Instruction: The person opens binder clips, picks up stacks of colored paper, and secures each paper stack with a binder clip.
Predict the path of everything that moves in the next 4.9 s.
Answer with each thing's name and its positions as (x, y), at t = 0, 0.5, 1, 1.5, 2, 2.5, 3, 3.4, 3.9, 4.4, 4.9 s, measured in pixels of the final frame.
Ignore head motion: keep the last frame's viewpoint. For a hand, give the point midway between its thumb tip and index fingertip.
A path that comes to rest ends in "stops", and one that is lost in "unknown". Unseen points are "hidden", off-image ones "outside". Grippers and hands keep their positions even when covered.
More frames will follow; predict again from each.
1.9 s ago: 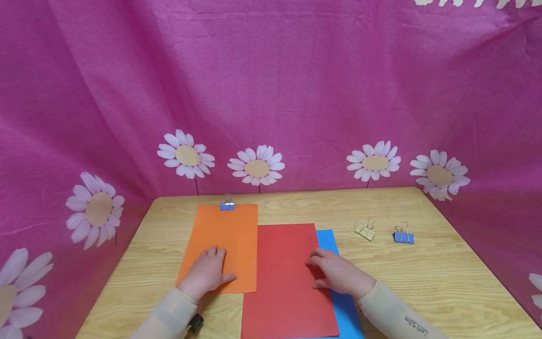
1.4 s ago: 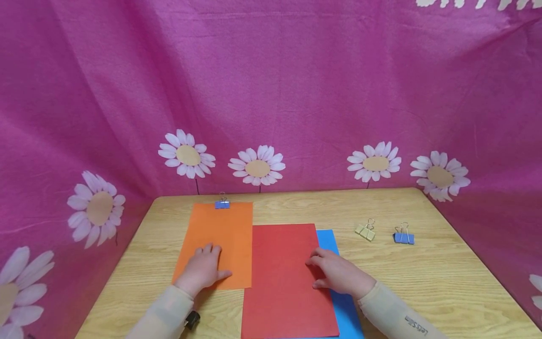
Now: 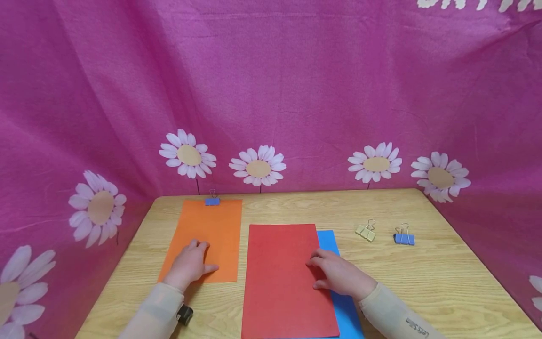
orange paper stack with blue binder clip: (205, 237) (205, 238) (205, 238) (203, 238) (197, 238) (191, 238) (186, 239) (183, 239) stops
left hand: (219, 253) (224, 254) (234, 258) (233, 259) (227, 257) (220, 257) (216, 258) (213, 257) (210, 257) (210, 257) (227, 250)

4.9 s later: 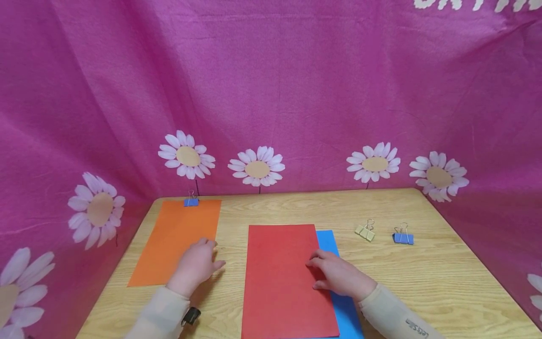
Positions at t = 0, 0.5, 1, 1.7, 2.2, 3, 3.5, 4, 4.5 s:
left hand: (226, 251) (260, 262) (271, 286) (271, 290) stops
right hand: (311, 271) (312, 271) (311, 271) (312, 271) (312, 270) (340, 235) (357, 220) (366, 218) (368, 220)

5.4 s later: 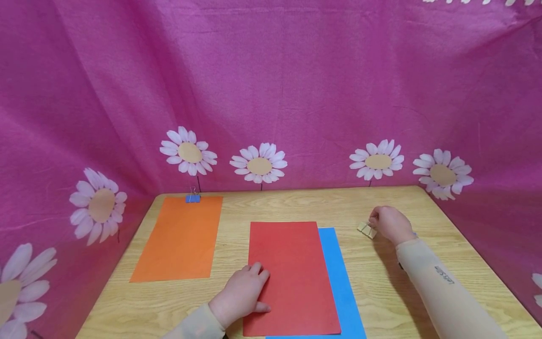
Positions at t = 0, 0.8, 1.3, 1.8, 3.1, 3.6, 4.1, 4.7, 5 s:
left hand: (273, 289) (273, 290) (273, 290) (273, 290) (273, 285) (270, 271) (262, 243) stops
right hand: (370, 218) (364, 222) (361, 227) (361, 230) (360, 225) stops

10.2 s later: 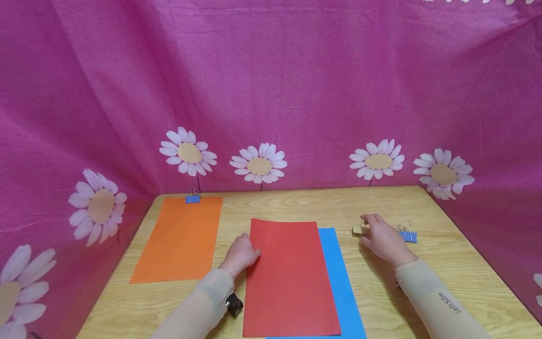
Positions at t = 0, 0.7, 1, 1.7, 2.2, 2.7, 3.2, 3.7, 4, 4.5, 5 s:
yellow binder clip: (359, 231) (357, 230) (356, 230) (354, 230) (349, 229) (344, 229) (340, 231) (334, 230) (328, 229) (318, 228) (309, 226)
right hand: (360, 225) (358, 225) (358, 225) (357, 225) (351, 224) (345, 225) (341, 226) (336, 227) (332, 226) (321, 225) (314, 223)

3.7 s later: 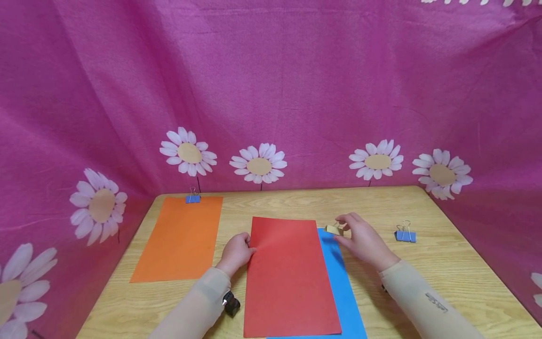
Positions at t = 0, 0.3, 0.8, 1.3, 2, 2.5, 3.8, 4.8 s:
yellow binder clip: (334, 230) (328, 228) (317, 228) (309, 226) (302, 217) (293, 217) (292, 218) (290, 223)
right hand: (336, 226) (331, 226) (321, 225) (313, 223) (307, 214) (299, 211) (296, 211) (293, 216)

